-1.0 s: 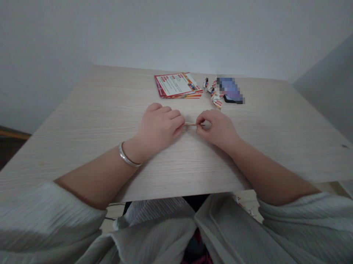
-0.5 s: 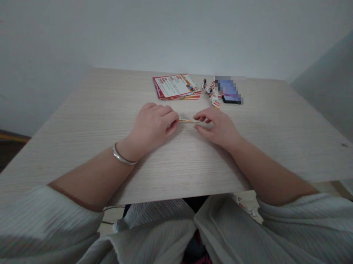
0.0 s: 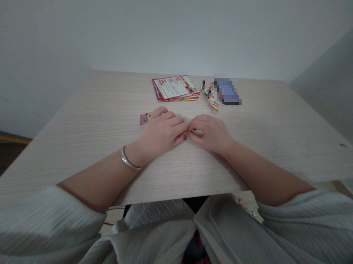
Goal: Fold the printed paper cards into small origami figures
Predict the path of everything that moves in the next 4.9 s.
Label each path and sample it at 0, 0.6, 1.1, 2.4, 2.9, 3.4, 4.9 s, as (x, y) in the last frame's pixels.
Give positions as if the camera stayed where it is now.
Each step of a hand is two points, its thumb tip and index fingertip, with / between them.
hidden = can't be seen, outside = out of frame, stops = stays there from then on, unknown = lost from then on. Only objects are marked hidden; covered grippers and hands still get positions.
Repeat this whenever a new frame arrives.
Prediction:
colorful printed paper card: (171, 123) (182, 119) (181, 119) (186, 133) (189, 130) (189, 128) (188, 118)
left hand: (185, 130)/(180, 133) (173, 122)/(170, 126) (159, 117)/(158, 121) (180, 129)/(173, 128) (173, 126)/(182, 116) (175, 129)/(181, 119) (181, 132)/(179, 129)
right hand: (190, 132)/(189, 135) (205, 131)/(205, 134) (211, 131)/(212, 133) (186, 145)/(182, 120) (205, 126)/(196, 123) (202, 125)/(190, 118) (193, 132)/(188, 128)

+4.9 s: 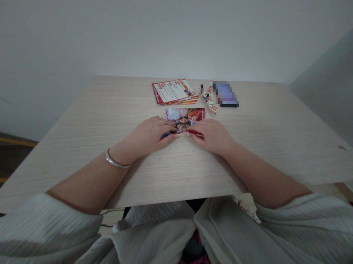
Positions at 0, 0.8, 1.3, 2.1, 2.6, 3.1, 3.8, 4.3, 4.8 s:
colorful printed paper card: (184, 122) (185, 123) (184, 121) (185, 122) (186, 125) (185, 129) (182, 134) (184, 131) (183, 125)
left hand: (177, 136)/(176, 133) (180, 142)/(185, 122) (180, 144)/(188, 133) (184, 150)/(190, 138) (183, 147)/(191, 139) (183, 147)/(183, 123) (189, 152)/(189, 113) (185, 146)/(190, 114) (179, 141)/(184, 106)
right hand: (190, 135)/(185, 131) (194, 124)/(202, 128) (199, 123)/(203, 124) (197, 124)/(200, 124) (196, 125)/(196, 119) (195, 129)/(197, 127) (189, 130)/(190, 130) (191, 131)/(192, 127) (190, 132)/(192, 125)

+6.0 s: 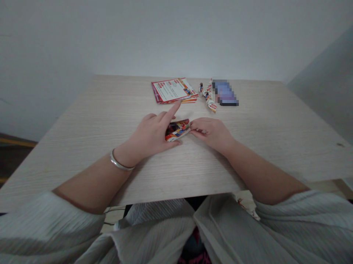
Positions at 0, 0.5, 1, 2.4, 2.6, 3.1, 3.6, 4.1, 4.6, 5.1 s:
colorful printed paper card: (178, 130) (181, 122) (181, 127) (176, 123) (177, 126) (177, 125) (180, 125) (178, 120) (179, 129) (180, 123)
left hand: (183, 143)/(178, 102) (183, 141)/(182, 132) (179, 144)/(182, 141) (184, 136)/(179, 112) (186, 138)/(180, 110) (180, 140)/(177, 101) (185, 140)/(177, 99) (175, 136)/(174, 100) (176, 138)/(179, 102) (176, 134)/(174, 123)
right hand: (191, 131)/(187, 134) (195, 132)/(193, 133) (195, 132)/(194, 135) (183, 134)/(186, 121) (184, 134)/(181, 124) (189, 131)/(186, 121) (185, 132)/(186, 127) (191, 127)/(193, 121) (192, 132)/(195, 132) (189, 128)/(197, 123)

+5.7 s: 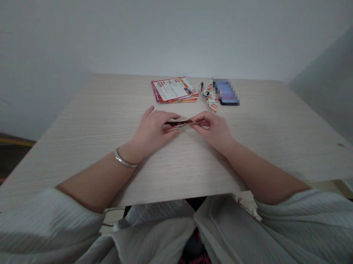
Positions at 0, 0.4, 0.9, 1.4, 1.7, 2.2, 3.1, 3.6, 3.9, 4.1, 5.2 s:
colorful printed paper card: (180, 125) (181, 117) (184, 116) (186, 116) (186, 117) (186, 118) (187, 117) (187, 117) (185, 113) (185, 111) (186, 121)
left hand: (180, 130)/(179, 120) (182, 124)/(182, 125) (177, 126)/(179, 127) (182, 127)/(180, 131) (181, 126)/(179, 131) (182, 129)/(178, 132) (180, 128)/(177, 131) (182, 130)/(178, 133) (178, 125)/(175, 128) (176, 124)/(174, 126) (179, 137)/(184, 129)
right hand: (191, 126)/(189, 125) (192, 124)/(187, 126) (190, 124)/(189, 127) (187, 128)/(188, 132) (188, 127)/(187, 130) (188, 127)/(187, 131) (189, 127)/(189, 128) (190, 127)/(189, 131) (192, 126)/(191, 113) (196, 120)/(201, 100) (206, 124)/(200, 128)

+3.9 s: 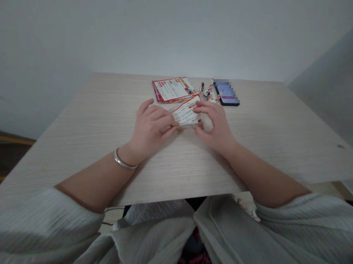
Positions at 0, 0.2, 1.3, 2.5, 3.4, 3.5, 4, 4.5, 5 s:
colorful printed paper card: (186, 113) (185, 112) (186, 122) (182, 122) (183, 124) (182, 124) (181, 120) (181, 117) (182, 120)
left hand: (179, 126)/(175, 128) (176, 125)/(174, 126) (179, 137)/(184, 129) (178, 136)/(177, 135) (181, 141)/(183, 142) (182, 142)/(184, 142) (182, 144)/(189, 145) (183, 146)/(190, 136) (183, 142)/(187, 135)
right hand: (193, 126)/(192, 114) (196, 120)/(201, 101) (206, 124)/(200, 128) (195, 132)/(189, 132) (192, 124)/(195, 117) (192, 123)/(195, 120) (192, 121)/(198, 116) (193, 118)/(198, 115) (191, 121)/(195, 120)

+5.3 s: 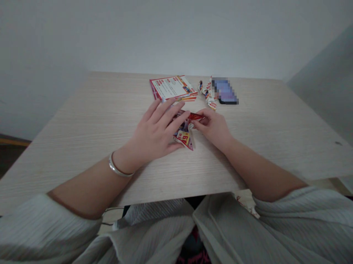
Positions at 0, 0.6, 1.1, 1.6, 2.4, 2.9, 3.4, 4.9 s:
colorful printed paper card: (184, 129) (182, 133) (176, 132) (176, 130) (175, 127) (173, 132) (172, 136) (172, 132)
left hand: (186, 145)/(189, 116) (188, 153)/(185, 110) (187, 152)/(180, 104) (181, 154)/(178, 105) (179, 140)/(180, 101) (176, 134)/(174, 105) (176, 143)/(169, 105) (171, 118)/(179, 121)
right hand: (191, 122)/(191, 121) (188, 132)/(187, 128) (186, 132)/(182, 135) (185, 135)/(184, 135) (191, 127)/(186, 129) (190, 134)/(188, 138) (189, 135)/(186, 138) (185, 132)/(184, 133)

